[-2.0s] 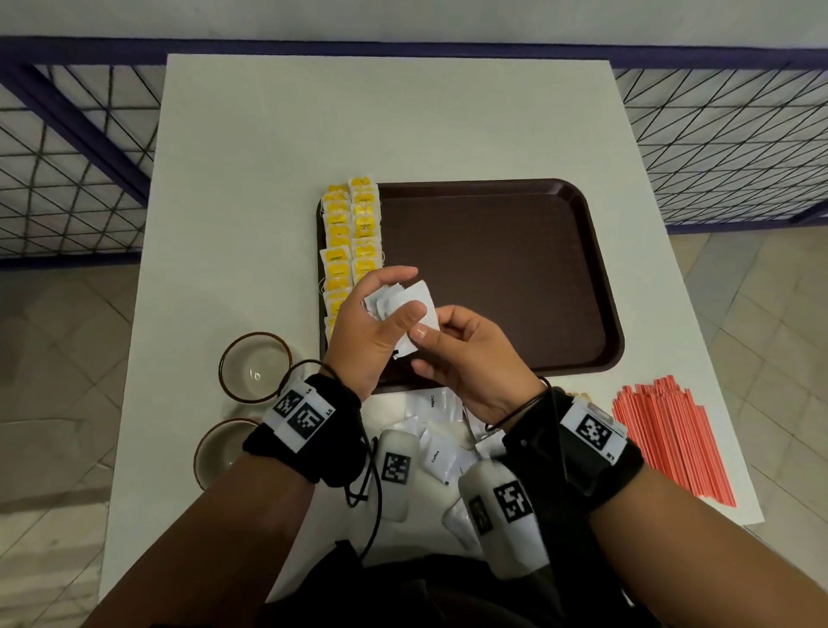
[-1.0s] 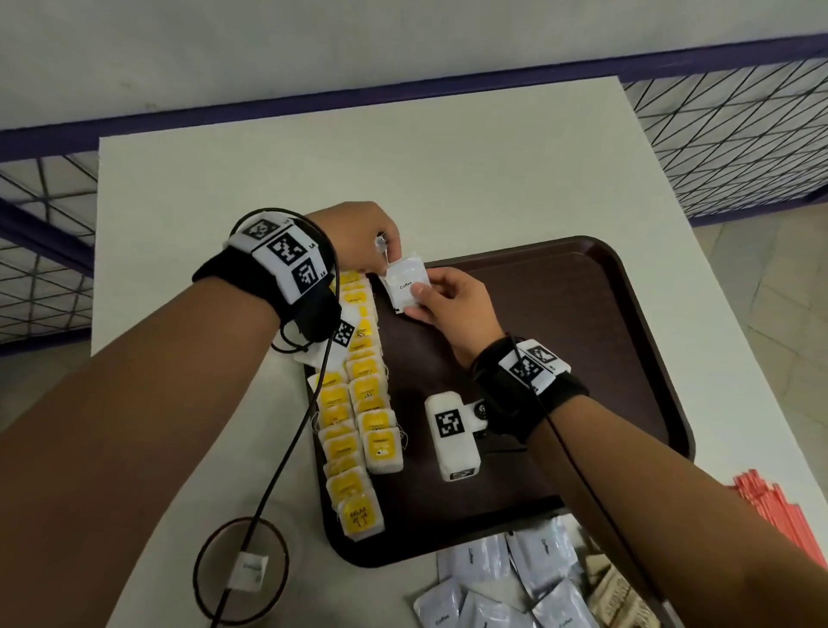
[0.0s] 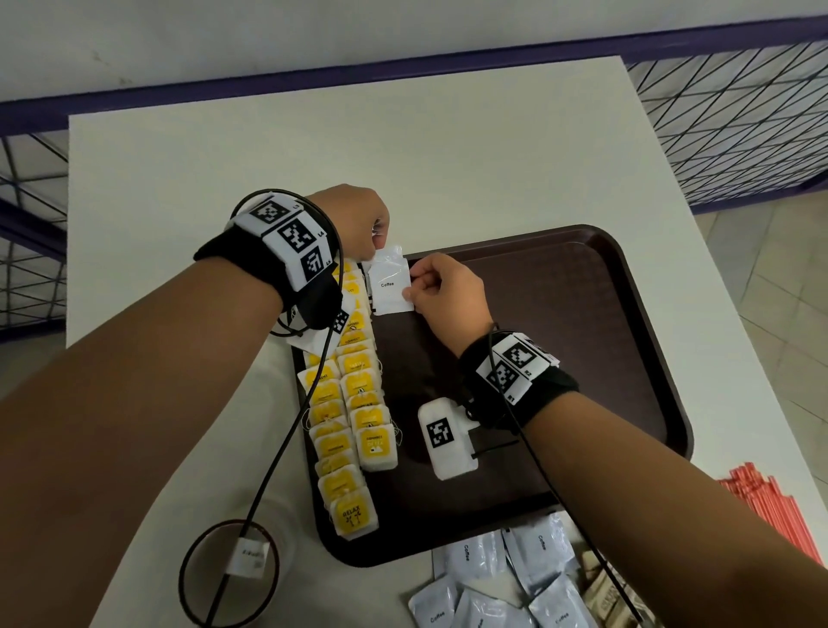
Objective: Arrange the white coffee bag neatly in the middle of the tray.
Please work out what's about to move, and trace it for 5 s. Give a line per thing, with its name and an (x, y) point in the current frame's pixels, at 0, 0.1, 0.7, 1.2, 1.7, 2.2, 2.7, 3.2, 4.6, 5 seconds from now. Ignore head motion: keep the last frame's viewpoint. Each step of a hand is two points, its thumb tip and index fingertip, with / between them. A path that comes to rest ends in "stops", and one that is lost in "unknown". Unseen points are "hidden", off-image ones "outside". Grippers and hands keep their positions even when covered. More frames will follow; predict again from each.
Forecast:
bunch of white coffee sachets: (376, 229) (377, 229) (378, 229) (379, 230) (387, 252) (397, 277) (407, 305) (406, 329) (414, 337) (410, 349)
left hand: (368, 247)/(379, 248) (369, 247)/(380, 246) (367, 244)/(381, 249) (378, 251)/(377, 250) (363, 252)/(364, 251) (371, 245)/(364, 241) (431, 276)/(446, 258) (387, 299)/(399, 296) (367, 288)/(395, 288) (386, 302)/(399, 311)
right hand: (409, 290)/(412, 276) (409, 290)/(411, 278) (407, 288)/(410, 275) (417, 278)/(407, 271) (417, 278)/(409, 271) (417, 278)/(412, 271) (422, 304)/(402, 293) (418, 332)/(417, 314) (422, 332)/(426, 327) (419, 352)/(427, 344)

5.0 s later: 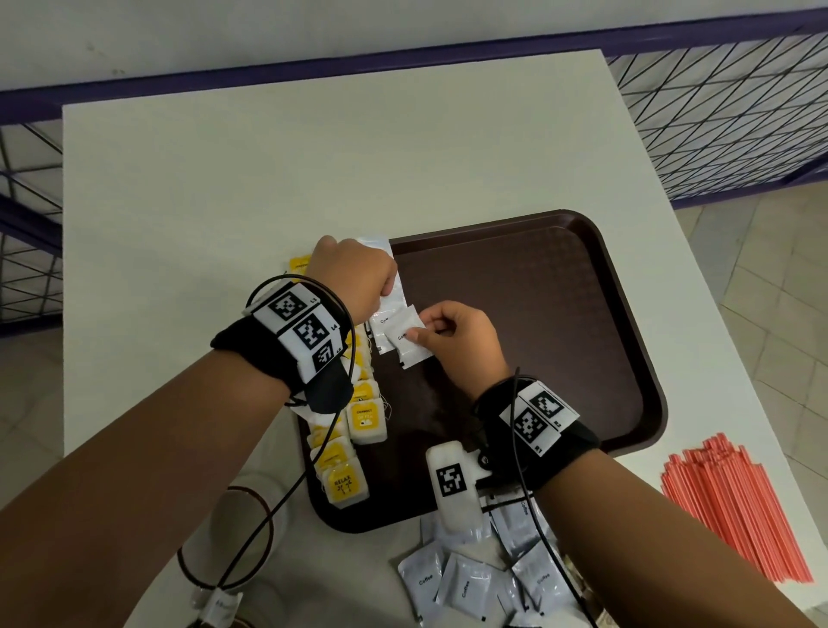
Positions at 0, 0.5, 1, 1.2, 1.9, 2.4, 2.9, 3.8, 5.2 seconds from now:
bunch of white coffee sachets: (400, 331) (389, 337) (389, 334) (388, 333) (387, 319) stops
thick stack of white coffee sachets: hidden hidden hidden hidden hidden (426, 585) (424, 566) (398, 585) (398, 613)
white coffee sachet: (517, 524) (517, 524) (517, 524) (517, 524) (517, 524) (517, 524) (496, 529) (473, 549) (421, 550)
left hand: (375, 283)/(387, 292) (358, 273)/(376, 274) (355, 291)/(364, 277) (352, 287)/(364, 272) (421, 402)/(437, 392) outside/(419, 540) (433, 597)/(423, 539) (404, 588)/(415, 562) (402, 627)/(424, 504)
right hand: (407, 330)/(415, 323) (412, 332)/(416, 326) (416, 304)/(401, 286) (416, 301)/(399, 285) (458, 417)/(440, 397) (514, 573)/(500, 515) (499, 559)/(501, 516) (481, 551)/(468, 524) (457, 531)/(459, 537)

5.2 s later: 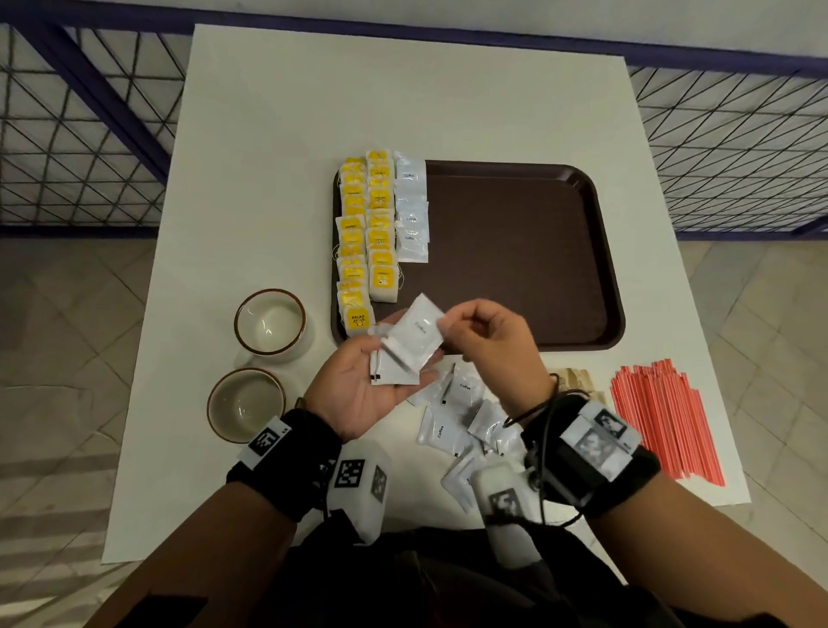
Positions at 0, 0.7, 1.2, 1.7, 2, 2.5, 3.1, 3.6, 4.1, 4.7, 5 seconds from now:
thick stack of white coffee sachets: (392, 361) (373, 374) (364, 383) (404, 357) (392, 341) (393, 362) (395, 363) (406, 383) (415, 400) (400, 344) (379, 334)
white coffee sachet: hidden (414, 379) (419, 341) (422, 287) (437, 300) (427, 338) hidden hidden hidden hidden hidden
white coffee sachet: (489, 422) (489, 422) (489, 422) (489, 422) (489, 422) (489, 422) (489, 422) (488, 422) (504, 390) (437, 351) (441, 331)
left hand: (399, 337)/(422, 314) (389, 375)/(395, 372) (371, 350)/(388, 360) (389, 320)/(436, 338) (397, 316)/(418, 307) (404, 322)/(435, 314) (436, 360)/(433, 346) (441, 446)/(450, 403) (422, 410)/(421, 390) (423, 331)/(426, 301) (394, 302)/(400, 287)
right hand: (443, 321)/(444, 324) (406, 394)/(425, 365) (428, 352)/(421, 342) (433, 301)/(422, 311) (452, 312)/(453, 300) (449, 322)/(443, 302) (427, 405)/(421, 325) (484, 445)/(484, 392) (489, 396)/(487, 380) (429, 357)/(417, 344) (446, 330)/(434, 327)

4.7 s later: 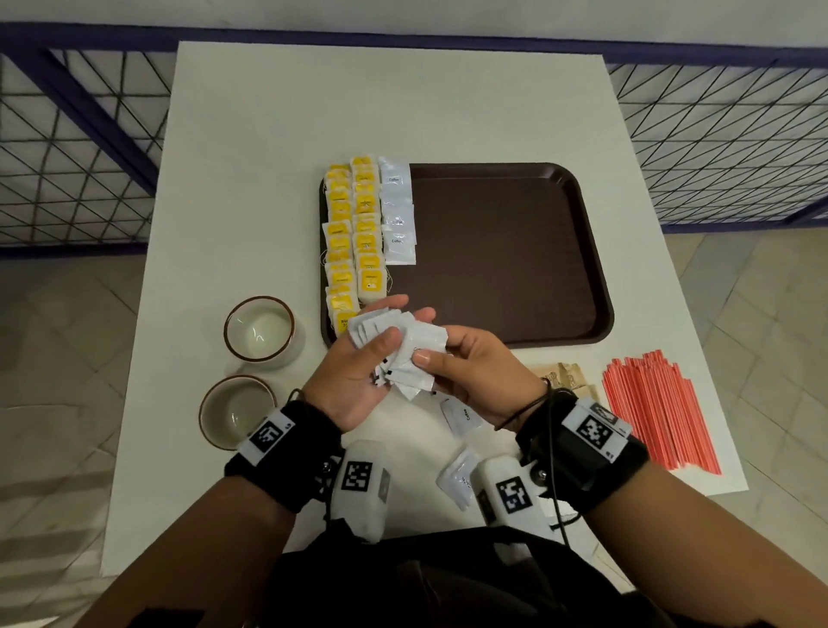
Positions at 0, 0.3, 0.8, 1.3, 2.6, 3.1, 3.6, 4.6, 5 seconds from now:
thick stack of white coffee sachets: (386, 344) (364, 336) (386, 350) (393, 338) (386, 333) (355, 302) (377, 228) (406, 228) (405, 232)
white coffee sachet: (420, 350) (423, 330) (424, 292) (401, 326) hidden hidden hidden hidden hidden
small bunch of white coffee sachets: hidden hidden hidden hidden hidden (381, 301) (412, 237) (409, 243) (407, 250)
left hand: (405, 330)/(410, 301) (376, 303)/(385, 289) (400, 342)/(425, 308) (390, 317)/(430, 303) (415, 335)/(418, 309) (363, 278)/(389, 286) (394, 245)/(379, 242) (394, 228)/(401, 217) (394, 231)/(401, 217)
right hand: (414, 356)/(403, 344) (431, 329)/(419, 327) (441, 283)/(431, 285) (411, 324)/(417, 321) (403, 337)/(399, 310) (387, 323)/(398, 308) (420, 262)/(426, 251) (414, 274)/(425, 272) (414, 283)/(424, 273)

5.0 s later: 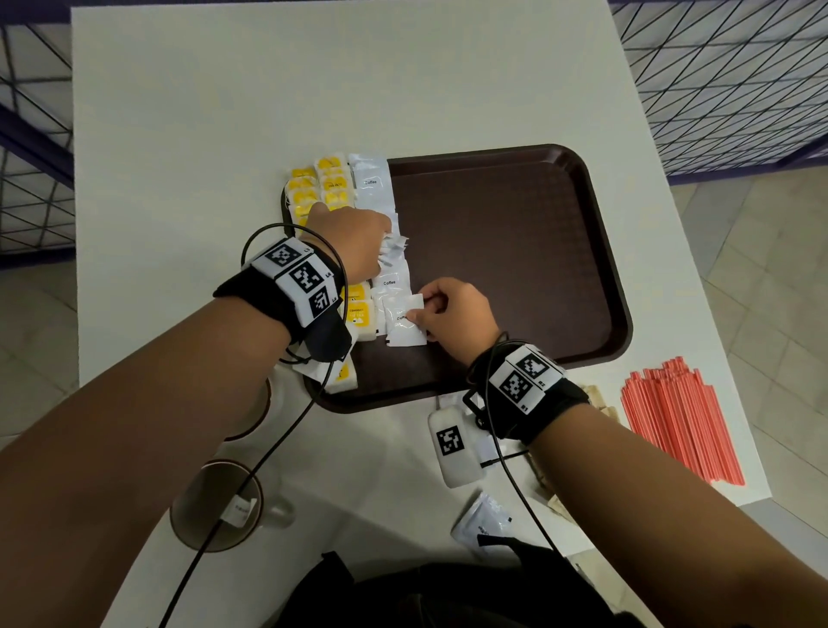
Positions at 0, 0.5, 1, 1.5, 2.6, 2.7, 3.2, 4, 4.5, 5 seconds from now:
thick stack of white coffee sachets: (391, 249) (389, 248) (380, 233) (349, 304) (363, 337) (371, 332) (382, 317) (378, 318) (421, 211) (419, 164)
small bunch of white coffee sachets: (401, 312) (394, 318) (392, 318) (391, 292) stops
left hand: (378, 251)/(383, 230) (371, 247)/(382, 228) (374, 235)/(372, 224) (387, 313)/(374, 315) (392, 354)/(370, 355) (389, 348)/(376, 346) (384, 327)/(378, 309) (407, 313)/(380, 327) (443, 213)/(428, 203) (403, 155)/(407, 149)
right hand: (406, 312)/(418, 298) (400, 320)/(411, 297) (402, 306)/(406, 282) (417, 284)/(403, 247) (419, 363)/(420, 354) (418, 361)/(421, 351) (416, 361)/(426, 345) (428, 351)/(433, 340) (424, 237)/(421, 227) (423, 175)/(422, 166)

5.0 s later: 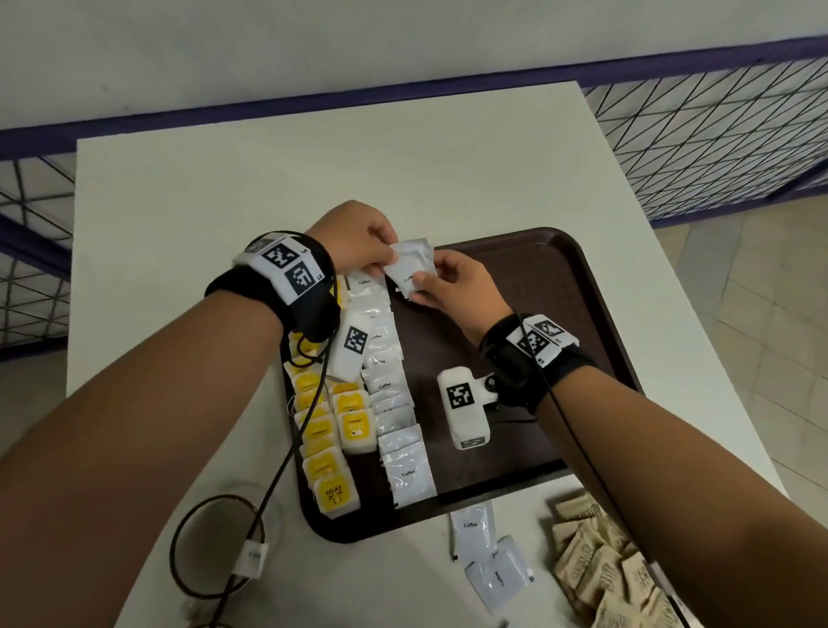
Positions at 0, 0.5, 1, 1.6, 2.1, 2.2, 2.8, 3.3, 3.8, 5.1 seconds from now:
thick stack of white coffee sachets: (410, 265) (410, 266) (409, 271) (406, 277) (416, 270) (416, 271) (413, 286) (410, 288) (409, 289) (415, 320)
white coffee sachet: outside outside outside outside outside outside outside outside outside (478, 610)
left hand: (394, 260)/(397, 255) (394, 256)/(404, 252) (394, 252)/(391, 247) (384, 246)/(389, 244) (402, 245)/(409, 246) (402, 248)/(406, 248) (385, 244)/(389, 252) (388, 256)/(383, 255) (386, 248)/(391, 248) outside
right hand: (416, 275)/(414, 265) (413, 271)/(412, 255) (417, 277)/(426, 268) (436, 281)/(431, 277) (439, 278)/(440, 270) (438, 279)/(438, 272) (441, 303)/(435, 292) (440, 299)/(432, 291) (437, 295)/(424, 282) (504, 595)/(501, 560)

